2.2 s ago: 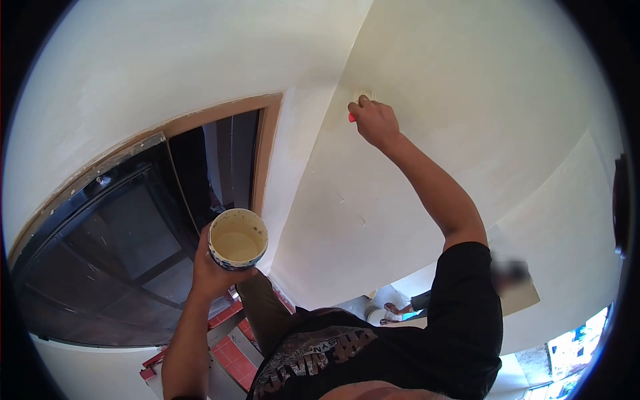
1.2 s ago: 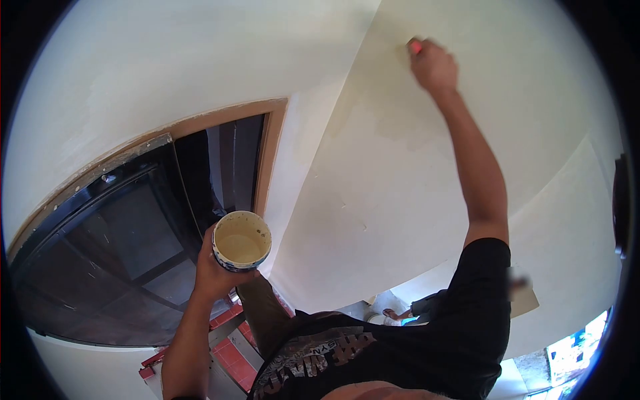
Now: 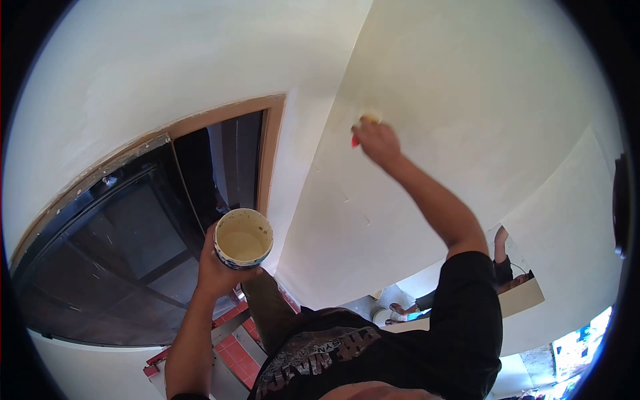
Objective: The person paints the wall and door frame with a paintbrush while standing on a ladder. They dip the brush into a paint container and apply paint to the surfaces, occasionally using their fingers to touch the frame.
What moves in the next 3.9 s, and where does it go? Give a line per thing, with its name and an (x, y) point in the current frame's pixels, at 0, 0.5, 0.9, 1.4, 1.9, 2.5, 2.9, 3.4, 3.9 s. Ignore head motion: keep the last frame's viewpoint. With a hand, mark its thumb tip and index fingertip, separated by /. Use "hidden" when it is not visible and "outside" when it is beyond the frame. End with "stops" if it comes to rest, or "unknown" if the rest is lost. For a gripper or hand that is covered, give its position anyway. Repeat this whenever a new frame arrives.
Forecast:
blue and white paint can: (243, 238) (243, 240) (242, 242) (234, 244) (214, 237) (242, 233) hidden hidden hidden
paintbrush with red-tipped handle: (363, 128) (456, 10) (349, 150) (380, 193) (390, 212) (383, 212) (382, 211) (377, 211) (379, 223)
left hand: (262, 274)/(230, 222) (261, 274)/(230, 222) (260, 275)/(230, 224) (251, 278)/(225, 231) (227, 254)/(221, 206) (263, 232)/(256, 183) (263, 223)/(260, 171) (280, 228)/(271, 170) (274, 240)/(256, 193)
right hand: (363, 132)/(359, 129) (451, 11)/(449, 7) (351, 157)/(348, 157) (385, 192)/(387, 190) (399, 214)/(403, 218) (396, 210)/(395, 217) (397, 208)/(393, 217) (399, 204)/(392, 212) (396, 216)/(389, 223)

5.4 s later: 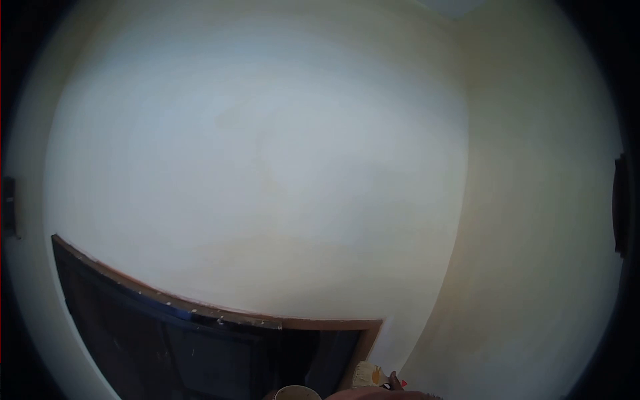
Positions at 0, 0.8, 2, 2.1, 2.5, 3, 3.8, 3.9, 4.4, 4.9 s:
blue and white paint can: (297, 394) outside outside outside outside outside outside outside outside outside
paintbrush with red-tipped handle: (378, 376) outside (379, 399) (381, 399) outside outside outside outside outside outside
left hand: (302, 396)/(292, 363) outside outside outside outside outside outside outside outside outside
right hand: (391, 379)/(383, 383) outside (402, 395)/(388, 398) (405, 398)/(392, 397) outside/(394, 397) outside outside outside outside outside

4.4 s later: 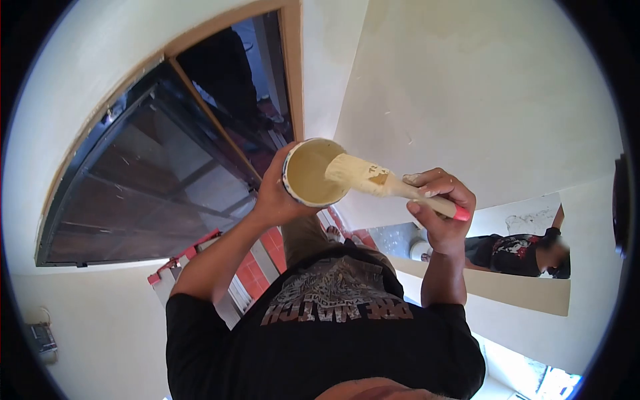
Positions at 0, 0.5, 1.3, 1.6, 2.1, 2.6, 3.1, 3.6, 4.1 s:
blue and white paint can: (316, 173) (324, 187) stops
paintbrush with red-tipped handle: (390, 184) (342, 201) (339, 199) (341, 202) (349, 203) (364, 188) (363, 186) (359, 178) (357, 179)
left hand: (326, 206)/(305, 145) (326, 210)/(309, 153) (322, 206)/(303, 152) (320, 207)/(303, 154) (320, 204)/(306, 155) (323, 213)/(308, 156) stops
right hand: (408, 206)/(419, 194) (347, 215)/(348, 203) (340, 214)/(341, 202) (340, 214)/(343, 202) (347, 214)/(354, 202) (389, 191)/(390, 187) (392, 197)/(390, 190) (396, 187)/(385, 195) (403, 186)/(384, 187)

